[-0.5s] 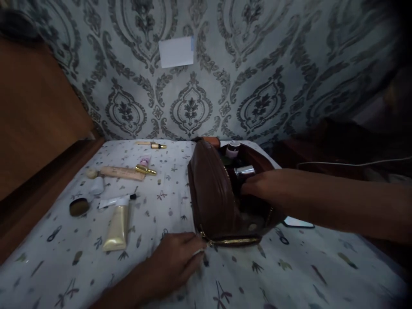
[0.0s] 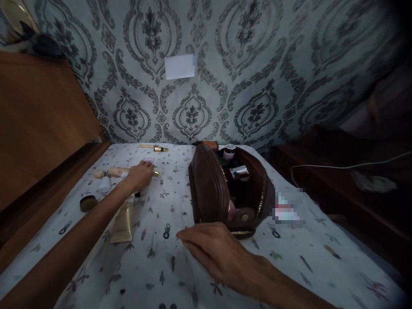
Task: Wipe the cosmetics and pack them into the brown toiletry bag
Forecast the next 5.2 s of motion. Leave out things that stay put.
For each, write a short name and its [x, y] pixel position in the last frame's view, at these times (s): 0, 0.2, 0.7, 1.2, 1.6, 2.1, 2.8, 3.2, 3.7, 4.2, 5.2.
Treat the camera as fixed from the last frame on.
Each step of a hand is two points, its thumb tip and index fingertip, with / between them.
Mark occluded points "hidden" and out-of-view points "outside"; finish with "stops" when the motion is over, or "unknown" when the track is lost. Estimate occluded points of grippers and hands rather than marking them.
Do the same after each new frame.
gold cosmetic bottle: [154, 173] [155, 173] [170, 195] [181, 219] [181, 225] [172, 230] [171, 232] [177, 232] [179, 230] [177, 259] [313, 202]
white wipe: [184, 222] [178, 215] [165, 200] [166, 216] [167, 232] [156, 235] [153, 242] [166, 236] [171, 240] [177, 244] hidden
left hand: [152, 172]/[154, 171] [152, 173]/[155, 173] [169, 200]/[168, 198] [175, 229]/[180, 219] [177, 224]/[181, 219] [169, 210]/[171, 217] [172, 215]/[172, 220] [172, 222]/[173, 231] [172, 219]/[178, 224] [179, 231]/[185, 232] [238, 177]/[252, 173]

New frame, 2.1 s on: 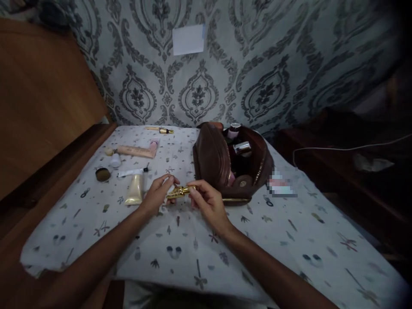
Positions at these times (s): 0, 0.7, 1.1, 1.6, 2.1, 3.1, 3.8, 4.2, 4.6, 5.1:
gold cosmetic bottle: [179, 192] [179, 193] [184, 194] [185, 192] [183, 212] [297, 160] [258, 141] [242, 146] [238, 153] [232, 154]
white wipe: [166, 196] [163, 200] [175, 195] [179, 199] [185, 200] hidden hidden hidden hidden hidden
glass bottle with silver cap: [242, 148] [242, 148] [242, 148] [242, 148] [242, 148] hidden [239, 142] [233, 138] [233, 138] [231, 134]
left hand: [178, 175]/[179, 184] [180, 179]/[179, 185] [180, 184]/[180, 193] [180, 183]/[184, 188] [187, 189]/[191, 193] [242, 148]/[255, 145] [229, 137]/[246, 139] [224, 133]/[241, 134] [225, 132]/[239, 134] [221, 129]/[234, 128]
right hand: [189, 188]/[186, 187] [187, 192]/[184, 190] [184, 196]/[184, 191] [180, 197]/[185, 195] [184, 210]/[184, 203] [320, 148]/[314, 143] [257, 142]/[262, 137] [248, 144]/[244, 143] [245, 150]/[240, 150] [238, 147]/[234, 146]

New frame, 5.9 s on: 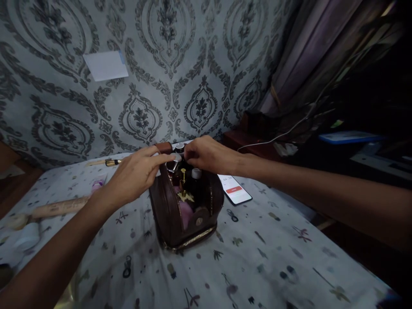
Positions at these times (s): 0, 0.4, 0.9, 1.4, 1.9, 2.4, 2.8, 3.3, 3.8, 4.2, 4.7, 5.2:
amber bottle with black collar and gold cap: [113, 162] [113, 162] [113, 162] [113, 162] [113, 162] [113, 162] [118, 161] [119, 163] [123, 226] [126, 264] [121, 254] [132, 238]
white wipe: hidden hidden hidden hidden hidden hidden hidden hidden [115, 248] [115, 260] [101, 278] [121, 267]
left hand: [158, 161]/[174, 157] [163, 163]/[176, 157] [166, 166]/[182, 161] [164, 167]/[179, 155] [125, 186]/[127, 187] [118, 184]/[119, 178] [121, 168]/[119, 160] [117, 170]/[118, 169] [122, 236]/[123, 236] [115, 241]/[125, 240] [96, 237]/[117, 231] [121, 250]/[136, 236]
right hand: [193, 159]/[187, 163] [192, 161]/[188, 164] [195, 165]/[191, 169] [195, 165]/[193, 169] [170, 254]/[162, 262] [110, 272]/[103, 280] [113, 269]/[104, 275] [114, 264]/[107, 263] [121, 252]/[118, 234] [109, 283]/[121, 279] [106, 283]/[110, 264] [121, 269]/[122, 245]

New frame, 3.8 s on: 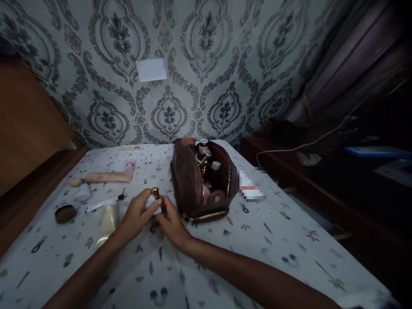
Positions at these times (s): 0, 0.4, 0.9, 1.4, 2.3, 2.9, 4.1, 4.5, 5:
amber bottle with black collar and gold cap: [155, 195] [157, 221] [153, 214] [161, 205] [162, 207] [163, 209] [157, 215] stops
white wipe: [153, 205] [152, 213] [143, 222] [157, 218] [154, 220] [154, 217] [149, 220] [147, 220] [136, 233]
left hand: [159, 198]/[157, 200] [154, 200]/[159, 202] [142, 194]/[153, 196] [159, 206]/[166, 202] [158, 213]/[163, 204] [155, 205]/[159, 212] [155, 206]/[153, 218] [154, 205]/[149, 217] [153, 205]/[152, 214]
right hand: [154, 211]/[152, 199] [149, 227]/[155, 227] [147, 225]/[147, 216] [156, 221]/[155, 207] [157, 214]/[157, 214] [161, 210]/[161, 213] [154, 221]/[153, 214] [155, 218]/[157, 217] [154, 219]/[158, 218]

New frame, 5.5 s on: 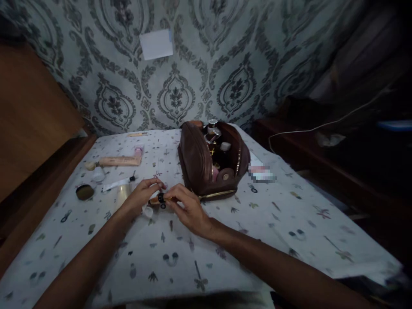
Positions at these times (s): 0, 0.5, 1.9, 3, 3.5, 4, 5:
amber bottle with black collar and gold cap: [160, 198] [217, 172] [226, 137] hidden hidden [217, 143] hidden
white wipe: [149, 209] [172, 196] [214, 143] [201, 140] [200, 141] hidden hidden
left hand: [165, 183]/[164, 189] [188, 173]/[184, 179] [222, 133]/[222, 134] [209, 129]/[211, 131] [208, 129]/[210, 130] [213, 135]/[216, 136] [211, 131]/[214, 131]
right hand: [168, 199]/[164, 200] [233, 178]/[229, 174] [227, 139]/[226, 135] [214, 145]/[208, 148] [216, 144]/[212, 147] [225, 146]/[222, 148] [213, 151]/[210, 155]

